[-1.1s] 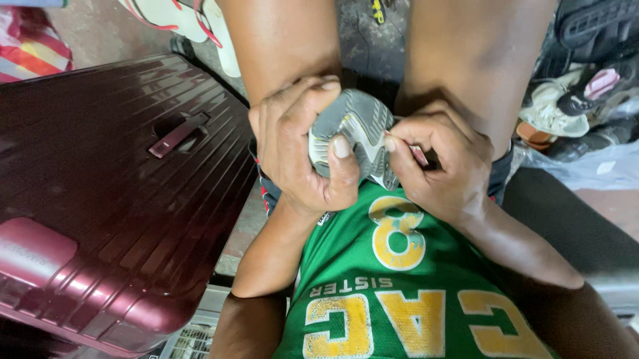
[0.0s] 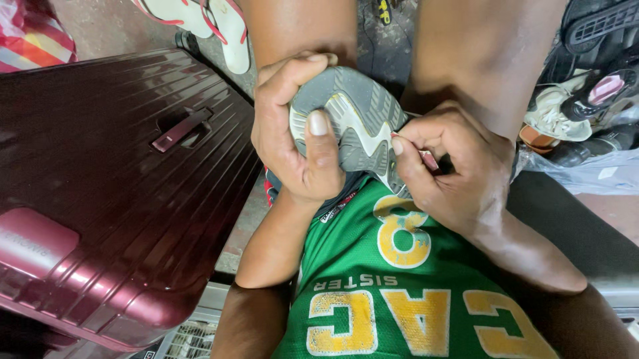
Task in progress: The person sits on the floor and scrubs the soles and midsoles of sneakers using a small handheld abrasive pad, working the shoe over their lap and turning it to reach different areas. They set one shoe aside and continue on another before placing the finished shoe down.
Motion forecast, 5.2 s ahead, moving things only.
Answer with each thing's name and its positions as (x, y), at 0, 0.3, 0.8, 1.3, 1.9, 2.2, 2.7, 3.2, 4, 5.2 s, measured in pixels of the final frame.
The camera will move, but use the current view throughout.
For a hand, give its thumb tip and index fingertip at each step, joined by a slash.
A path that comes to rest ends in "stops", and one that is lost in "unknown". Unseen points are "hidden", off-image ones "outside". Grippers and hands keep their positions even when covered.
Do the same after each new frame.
left hand: (316, 112)/(309, 60) (329, 111)/(316, 58) (329, 111)/(316, 61) (330, 116)/(313, 64) (334, 121)/(318, 70) (335, 122)/(315, 68) (334, 122)/(318, 70) (337, 125)/(319, 72) (332, 120)/(316, 69) (341, 127)/(324, 70)

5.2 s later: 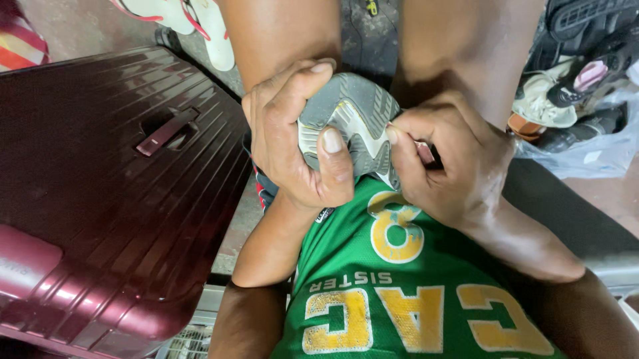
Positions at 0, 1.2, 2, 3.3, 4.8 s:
black and white sneaker with gray sole: (359, 133) (375, 150) (380, 147) (386, 151) (425, 91)
small reddish abrasive pad: (423, 151) (434, 157) (438, 161) (485, 176) hidden
left hand: (333, 124)/(313, 65) (363, 142)/(338, 83) (367, 136)/(343, 80) (343, 57)/(373, 38) (375, 93)/outside
right hand: (393, 128)/(401, 125) (408, 132)/(417, 134) (413, 137)/(420, 137) (458, 168)/(464, 162) (443, 115)/outside

